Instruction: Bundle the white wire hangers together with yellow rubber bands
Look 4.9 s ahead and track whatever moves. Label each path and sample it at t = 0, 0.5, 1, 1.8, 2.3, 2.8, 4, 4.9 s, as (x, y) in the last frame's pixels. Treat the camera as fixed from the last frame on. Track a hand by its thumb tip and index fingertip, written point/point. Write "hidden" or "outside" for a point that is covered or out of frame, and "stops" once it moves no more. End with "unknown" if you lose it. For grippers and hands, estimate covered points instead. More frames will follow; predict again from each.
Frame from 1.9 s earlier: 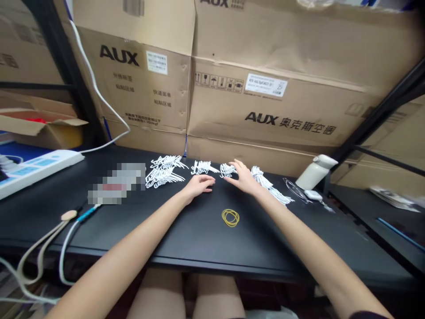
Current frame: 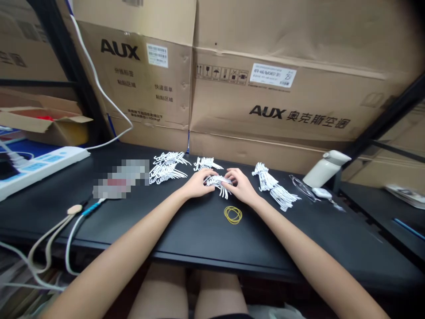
left hand: (214, 188)/(219, 176) (216, 182)/(219, 177) (221, 193)/(224, 175) (222, 193)/(227, 180) (216, 185)/(222, 176) (214, 184)/(218, 173) (231, 196)/(233, 188) (227, 183)/(227, 177)
right hand: (223, 183)/(224, 180) (227, 184)/(225, 180) (236, 185)/(234, 182) (234, 184)/(233, 184) (243, 183)/(241, 184) (251, 179)/(246, 181) (253, 174)/(249, 174) (238, 174)/(236, 168)

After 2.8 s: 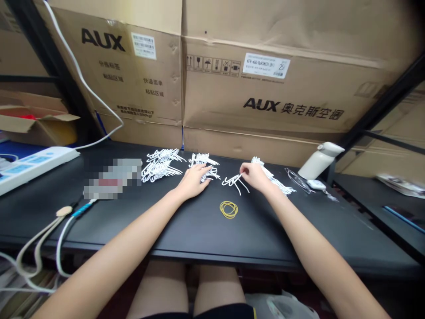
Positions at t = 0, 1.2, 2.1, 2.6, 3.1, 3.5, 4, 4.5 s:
left hand: (209, 180)/(213, 169) (226, 192)/(227, 183) (221, 179)/(222, 173) (217, 176)/(217, 174) (217, 173)/(217, 170) (218, 175)/(218, 171) (221, 177)/(218, 171) (222, 179)/(223, 173)
right hand: (246, 174)/(241, 176) (248, 169)/(244, 169) (233, 169)/(230, 163) (222, 179)/(226, 182) (229, 177)/(234, 182) (235, 161)/(236, 167) (238, 161)/(241, 167) (224, 174)/(228, 169)

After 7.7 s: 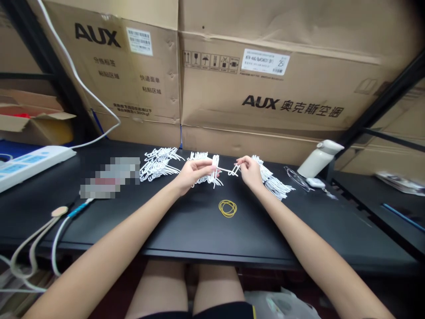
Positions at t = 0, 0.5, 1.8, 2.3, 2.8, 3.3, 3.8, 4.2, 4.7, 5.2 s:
bunch of loose white wire hangers: (213, 172) (214, 175) (212, 176) (204, 169) (204, 169) (204, 170) (211, 174) (213, 187) (212, 187) (214, 196)
left hand: (218, 169)/(219, 168) (220, 176)/(219, 168) (217, 173)/(220, 169) (207, 158)/(208, 158) (208, 160)/(210, 161) (205, 158)/(206, 158) (214, 168)/(216, 171) (220, 189)/(222, 188) (218, 189)/(220, 187) (220, 200)/(226, 195)
right hand: (243, 165)/(238, 166) (239, 163)/(234, 169) (218, 175)/(213, 161) (223, 171)/(221, 165) (227, 172)/(224, 173) (225, 173)/(220, 174) (221, 172)/(221, 171) (227, 172)/(226, 172) (226, 172)/(221, 171) (222, 177)/(222, 175)

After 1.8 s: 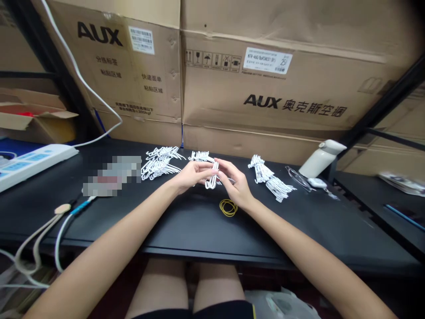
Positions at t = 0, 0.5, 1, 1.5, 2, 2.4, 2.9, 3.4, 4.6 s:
bunch of loose white wire hangers: (213, 175) (205, 168) (205, 168) (205, 169) (212, 173) (214, 186) (213, 186) (215, 195) (200, 164)
left hand: (218, 172)/(221, 168) (208, 157)/(209, 157) (209, 159)/(211, 160) (206, 157)/(207, 157) (215, 167)/(217, 170) (221, 188)/(223, 187) (219, 188)/(221, 186) (221, 199)/(227, 194) (201, 153)/(205, 154)
right hand: (219, 174)/(214, 160) (223, 170)/(222, 164) (228, 171)/(225, 172) (226, 173)/(221, 173) (222, 171)/(221, 170) (228, 171)/(227, 171) (227, 171)/(222, 171) (223, 176)/(223, 174) (226, 171)/(229, 169)

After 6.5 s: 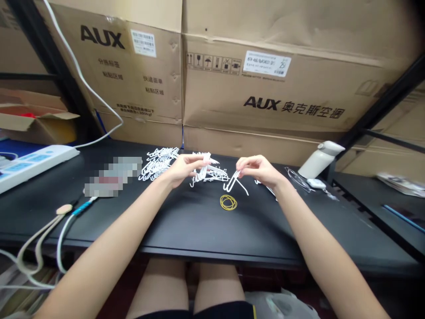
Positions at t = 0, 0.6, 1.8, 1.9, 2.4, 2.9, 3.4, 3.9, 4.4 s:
bunch of loose white wire hangers: (203, 167) (216, 181) (189, 151) (188, 150) (192, 156) (193, 163) (199, 169) (204, 178) (207, 181)
left hand: (209, 162)/(212, 161) (220, 178)/(224, 175) (187, 146)/(189, 145) (187, 146)/(189, 145) (192, 149)/(194, 148) (193, 158)/(196, 153) (202, 171)/(205, 163) (210, 180)/(212, 171) (213, 184)/(214, 173)
right hand: (240, 174)/(240, 172) (225, 176)/(223, 175) (221, 182)/(216, 172) (220, 182)/(216, 175) (223, 175)/(218, 173) (224, 177)/(225, 177) (234, 174)/(235, 175) (231, 177)/(234, 177) (229, 178)/(237, 182)

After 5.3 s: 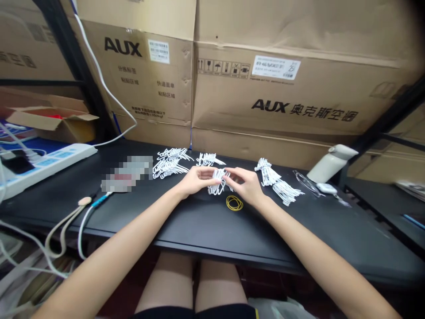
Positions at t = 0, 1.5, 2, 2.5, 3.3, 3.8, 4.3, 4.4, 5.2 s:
bunch of loose white wire hangers: (218, 181) (216, 183) (215, 183) (214, 186) (212, 184) (212, 183) (213, 183) (213, 183) (211, 186)
yellow rubber band: (234, 203) (234, 203) (234, 203) (234, 203) (234, 203) (234, 202) (236, 204) (236, 205) (227, 195)
left hand: (221, 184)/(221, 173) (219, 192)/(222, 182) (221, 195)/(223, 188) (219, 199)/(221, 193) (221, 198)/(221, 191) (220, 192)/(219, 187) (220, 194)/(220, 187) stops
right hand: (226, 178)/(223, 171) (221, 186)/(220, 177) (222, 186)/(219, 177) (220, 190)/(219, 180) (223, 180)/(219, 179) (230, 200)/(234, 202) (234, 201)/(235, 202) (233, 200)/(234, 201) (217, 194)/(218, 197)

